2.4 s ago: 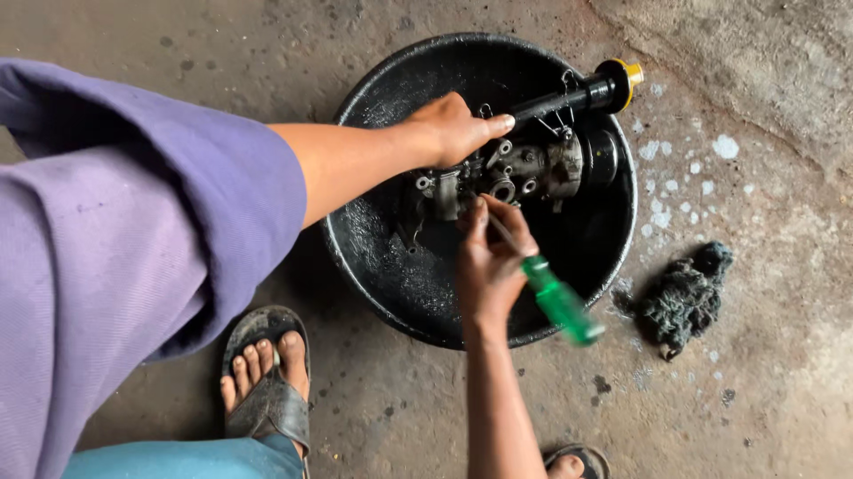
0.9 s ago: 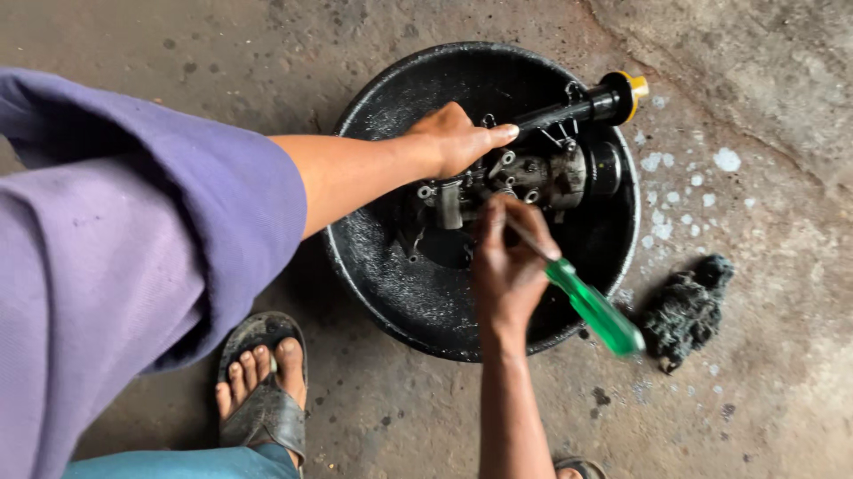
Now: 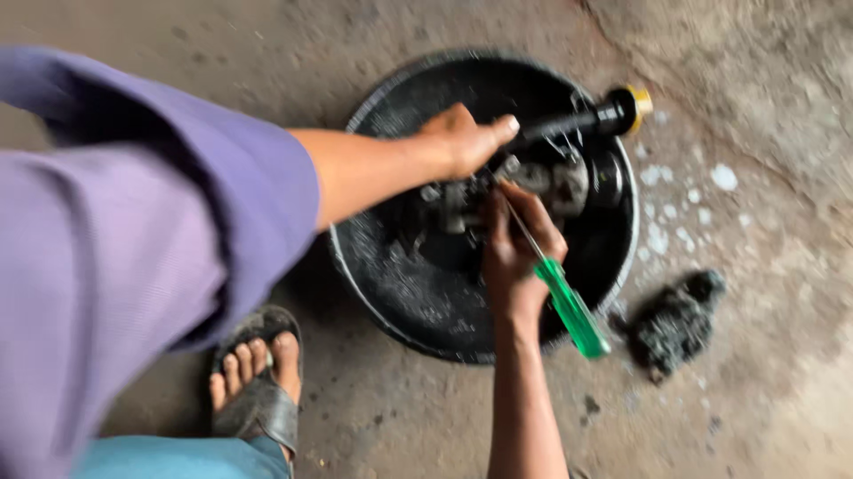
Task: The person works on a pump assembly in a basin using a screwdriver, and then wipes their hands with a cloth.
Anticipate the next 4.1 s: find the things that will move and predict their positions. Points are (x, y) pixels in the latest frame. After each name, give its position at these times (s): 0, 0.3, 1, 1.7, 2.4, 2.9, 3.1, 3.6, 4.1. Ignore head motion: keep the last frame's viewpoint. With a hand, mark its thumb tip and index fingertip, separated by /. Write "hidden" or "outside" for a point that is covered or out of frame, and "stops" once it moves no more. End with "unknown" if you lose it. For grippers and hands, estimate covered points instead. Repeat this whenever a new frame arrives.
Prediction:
green-handled screwdriver: (553, 277) (564, 281) (571, 274) (571, 269) stops
left hand: (516, 120)/(468, 142) (522, 124)/(468, 129) (520, 121)/(465, 137) (517, 115)/(463, 130) (509, 115)/(450, 121) (505, 132)/(454, 156) (501, 134)/(454, 157) (495, 135)/(454, 163) (496, 135)/(455, 164)

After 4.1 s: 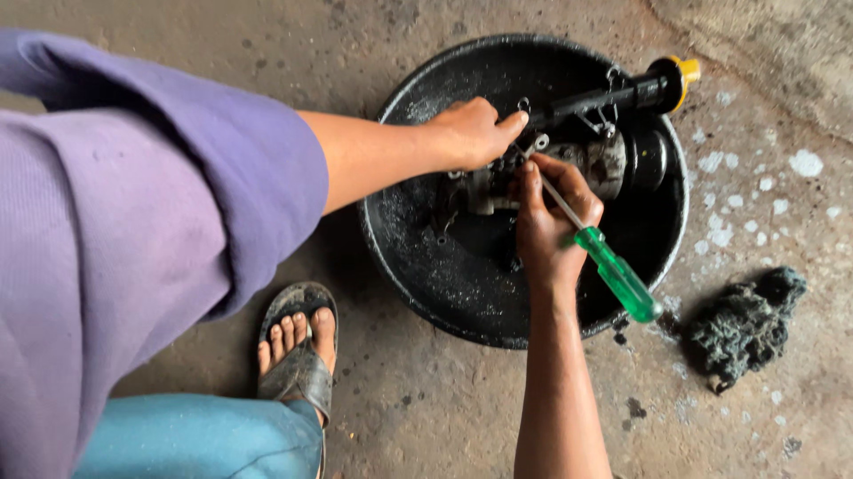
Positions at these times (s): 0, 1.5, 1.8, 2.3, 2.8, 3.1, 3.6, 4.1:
green-handled screwdriver: (590, 241) (595, 238) (609, 231) (812, 383) (750, 330) stops
metal pump assembly with black tube and yellow cap: (554, 158) (557, 151) (555, 153) (552, 164) (568, 168) (569, 171) (569, 161) (564, 153)
small dark oily rag: hidden (521, 251) (521, 251) (521, 251) (521, 251) (516, 238) (520, 166) (538, 136)
left hand: (526, 116)/(486, 148) (528, 110)/(483, 148) (529, 111)/(487, 140) (525, 123)/(504, 126) (539, 126)/(516, 137) (533, 117)/(521, 144) (532, 117)/(524, 148) (526, 112)/(510, 141)
right hand: (530, 163)/(530, 158) (532, 157)/(531, 153) (535, 165)/(533, 157) (750, 275)/(738, 284) (611, 254)/(615, 244) (499, 251)/(512, 226) (517, 186)/(533, 165) (534, 153)/(542, 139)

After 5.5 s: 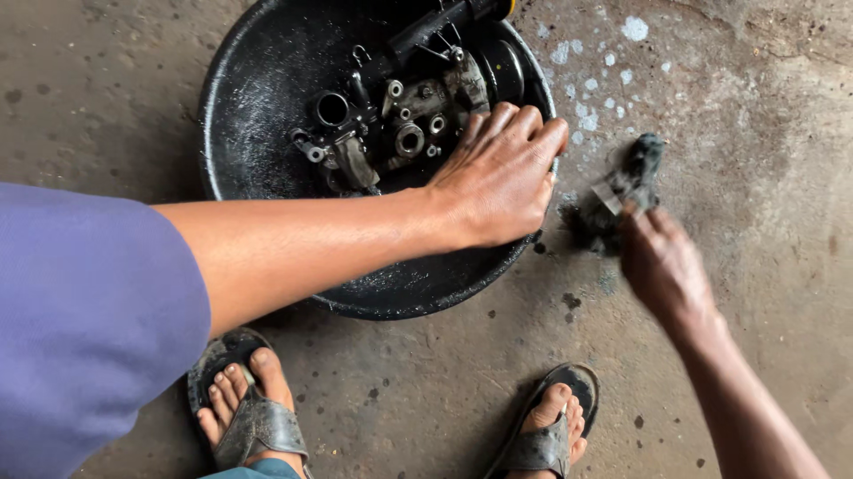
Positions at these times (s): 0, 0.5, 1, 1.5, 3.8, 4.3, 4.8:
green-handled screwdriver: (594, 265) (429, 304) (429, 304) (429, 304) (429, 304) (429, 304) hidden
large dark grey rag: (624, 197) (645, 193) (678, 203) (655, 199) (530, 360) (503, 317) (489, 328)
left hand: (535, 181)/(547, 148) (645, 151)/(638, 181) (677, 215)/(677, 238) (648, 175)/(626, 197) (535, 402)/(555, 360) (522, 385)/(542, 344) (548, 381)/(545, 349)
right hand: (633, 228)/(632, 206) (616, 207)/(637, 181) (683, 193)/(669, 184) (751, 261)/(651, 212) unknown

